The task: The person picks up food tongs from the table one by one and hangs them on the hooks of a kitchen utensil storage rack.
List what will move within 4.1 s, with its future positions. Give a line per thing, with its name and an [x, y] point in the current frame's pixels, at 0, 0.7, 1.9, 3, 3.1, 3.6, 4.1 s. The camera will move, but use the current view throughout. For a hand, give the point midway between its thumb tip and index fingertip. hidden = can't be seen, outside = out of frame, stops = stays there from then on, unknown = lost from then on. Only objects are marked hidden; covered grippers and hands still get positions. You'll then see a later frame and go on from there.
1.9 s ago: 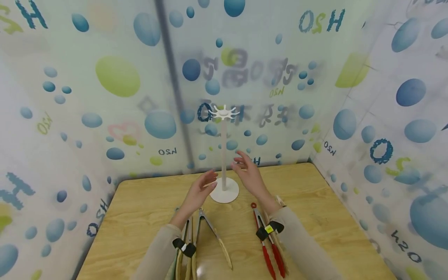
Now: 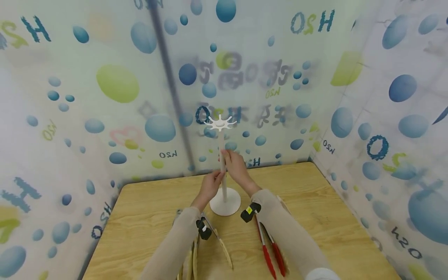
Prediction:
green-tipped steel tongs: [166, 245] [166, 245] [166, 245] [167, 240] [166, 238] [166, 200] [184, 177]
left hand: [221, 173] [223, 180] [170, 219] [169, 217] [167, 210] [170, 174] [184, 151]
right hand: [217, 154] [218, 154] [214, 133] stops

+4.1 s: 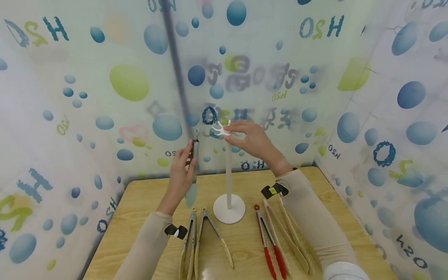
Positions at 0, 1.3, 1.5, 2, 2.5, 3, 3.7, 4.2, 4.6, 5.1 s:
green-tipped steel tongs: [193, 170] [210, 167] [214, 167] [219, 164] stops
left hand: [190, 149] [208, 150] [210, 150] [213, 150] [214, 150] [207, 153] [184, 220] [183, 229] [182, 225] [187, 227]

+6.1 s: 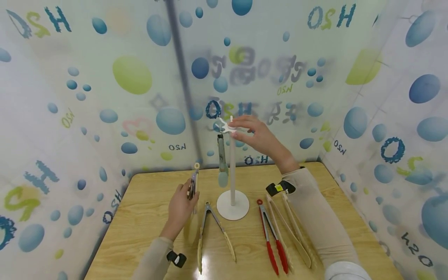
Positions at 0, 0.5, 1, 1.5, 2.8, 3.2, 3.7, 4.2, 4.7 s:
cream-tipped steel tongs: [193, 197] [198, 182] [202, 170] [207, 161] [215, 160] [219, 164] [221, 164] stops
left hand: [192, 186] [196, 172] [199, 162] [203, 155] [210, 154] [213, 154] stops

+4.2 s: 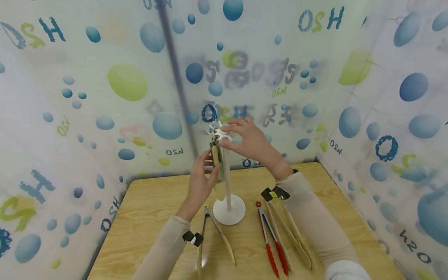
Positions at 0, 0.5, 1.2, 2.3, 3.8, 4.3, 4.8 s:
cream-tipped steel tongs: [217, 166] [216, 164] [211, 154] stops
left hand: [212, 157] [211, 157] [202, 175] [207, 212] [209, 217] stops

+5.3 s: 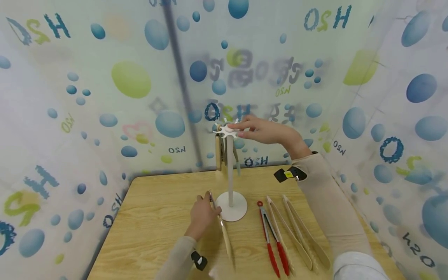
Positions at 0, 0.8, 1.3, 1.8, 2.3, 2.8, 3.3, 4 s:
wide-open cream-tipped steel tongs: [219, 224] [211, 188] [213, 178] [217, 173] [217, 170] [217, 169] stops
left hand: [210, 200] [202, 172] [205, 163] [209, 157] [209, 154] stops

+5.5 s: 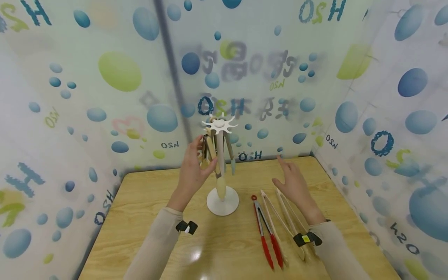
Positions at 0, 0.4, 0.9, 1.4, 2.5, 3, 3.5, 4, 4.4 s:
beige plastic tongs: [293, 219] [293, 219] [293, 221] [293, 220] [289, 198] [283, 176] [272, 163] [259, 153] [248, 147]
left hand: [205, 147] [205, 146] [214, 130] [219, 127] unknown
right hand: [273, 169] [280, 195] [282, 203] [281, 203] [282, 181] [276, 158] [268, 143] [252, 130] [240, 124]

